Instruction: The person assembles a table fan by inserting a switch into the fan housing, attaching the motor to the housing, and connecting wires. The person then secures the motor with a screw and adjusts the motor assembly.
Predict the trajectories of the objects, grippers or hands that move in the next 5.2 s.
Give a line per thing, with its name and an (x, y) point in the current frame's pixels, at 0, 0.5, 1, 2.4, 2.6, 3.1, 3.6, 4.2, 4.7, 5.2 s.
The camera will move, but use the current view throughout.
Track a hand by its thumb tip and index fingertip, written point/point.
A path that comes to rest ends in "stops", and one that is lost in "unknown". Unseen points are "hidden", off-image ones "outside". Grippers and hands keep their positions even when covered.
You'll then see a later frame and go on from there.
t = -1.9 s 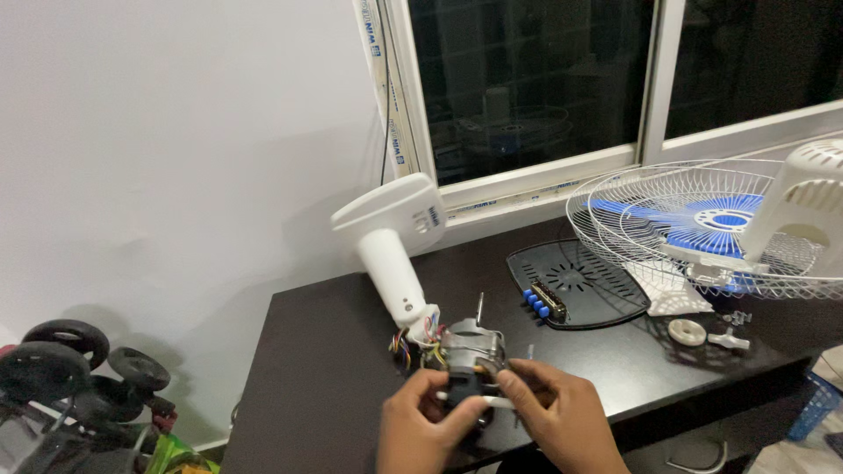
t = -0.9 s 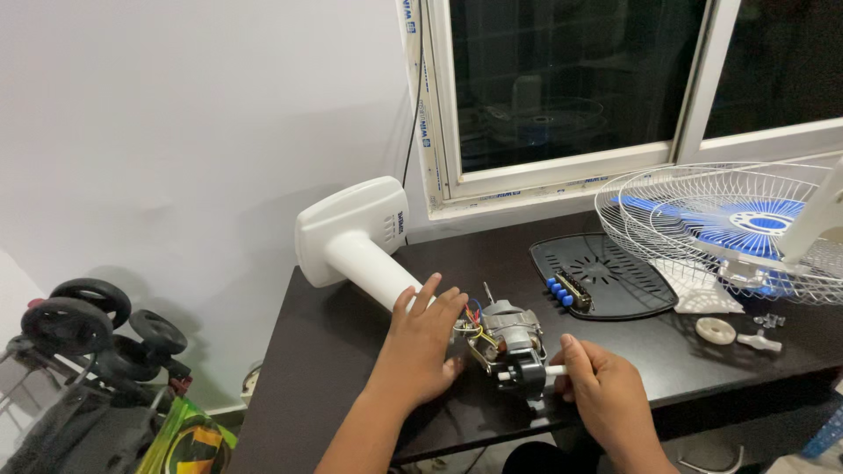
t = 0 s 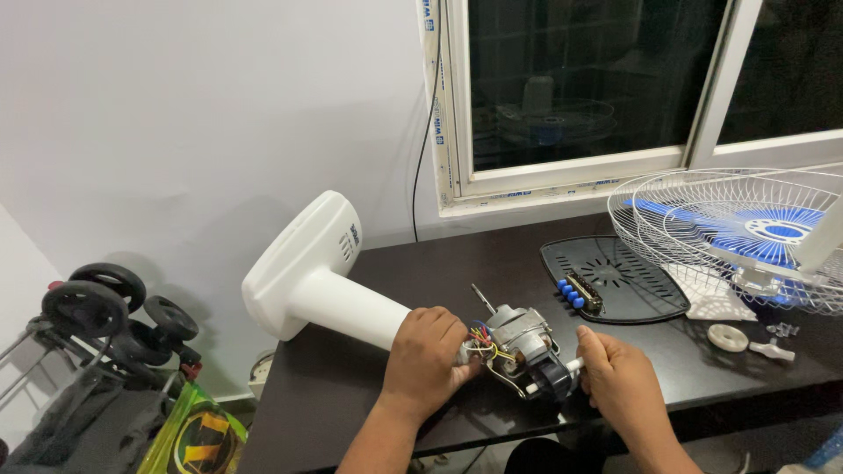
white fan stand with base: (324, 292) (343, 269) (347, 270) (327, 265) (334, 255) (340, 267) (348, 268) (355, 273) stops
left hand: (481, 362)/(463, 342) (482, 357)/(431, 289) (399, 297)/(345, 302) (418, 341)/(412, 291) (414, 326)/(415, 292) (404, 309)/(413, 301) (400, 301)/(413, 301) (501, 379)/(508, 355) (502, 383)/(481, 339) (395, 331)/(363, 320)

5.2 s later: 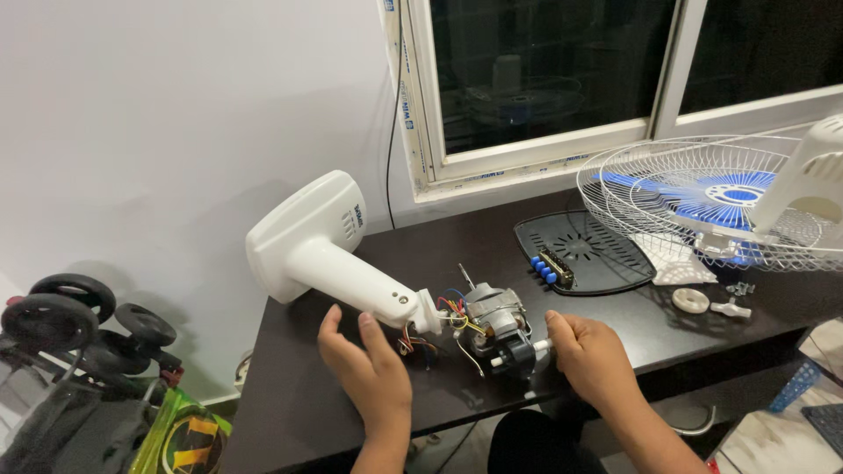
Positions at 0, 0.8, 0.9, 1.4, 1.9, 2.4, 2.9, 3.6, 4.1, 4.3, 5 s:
white fan stand with base: (324, 263) (326, 261) (323, 262) (323, 256) (316, 265) (307, 268) (310, 268) (304, 268) stops
small screwdriver: hidden hidden hidden hidden (542, 290) (541, 288) (568, 289) (533, 326) (534, 337) stops
left hand: (368, 317)/(335, 310) (507, 386)/(471, 293) (511, 376)/(467, 292) (509, 279)/(476, 275) (496, 290)/(484, 294) (491, 285)/(479, 287) (484, 287)/(478, 286) (484, 299)/(471, 285) stops
right hand: (550, 316)/(557, 356) (550, 313)/(558, 354) (546, 313)/(557, 353) (544, 321)/(556, 357) (523, 315)/(526, 329) (513, 308)/(524, 323) (575, 302)/(573, 279) (548, 334)/(542, 322) (544, 347)/(539, 336) (544, 350)/(539, 339) (550, 346)/(537, 346)

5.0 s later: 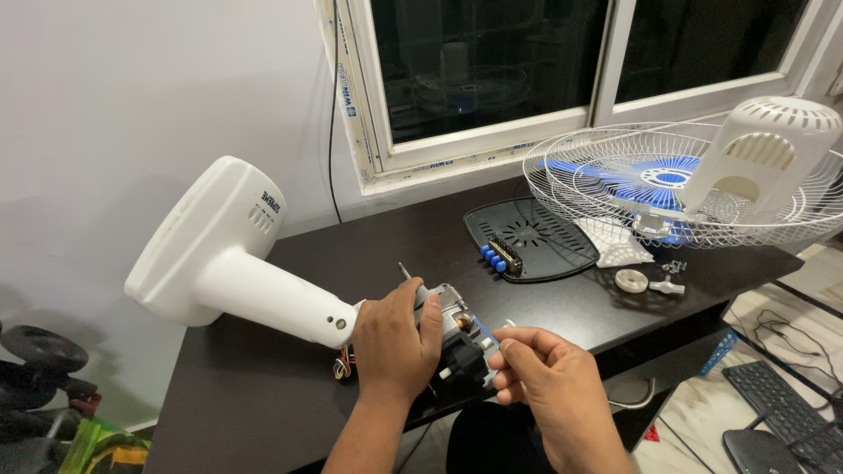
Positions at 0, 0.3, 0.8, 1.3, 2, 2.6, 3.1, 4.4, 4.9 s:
white fan stand with base: (233, 276) (233, 276) (226, 286) (226, 289) (227, 290) (223, 292) (223, 292) (222, 295) (225, 298)
right hand: (505, 339)/(492, 340) (499, 335)/(492, 348) (490, 322)/(491, 330) (482, 328)/(485, 336) (486, 315)/(495, 321) (491, 324)/(495, 320) (493, 328)/(493, 324) stops

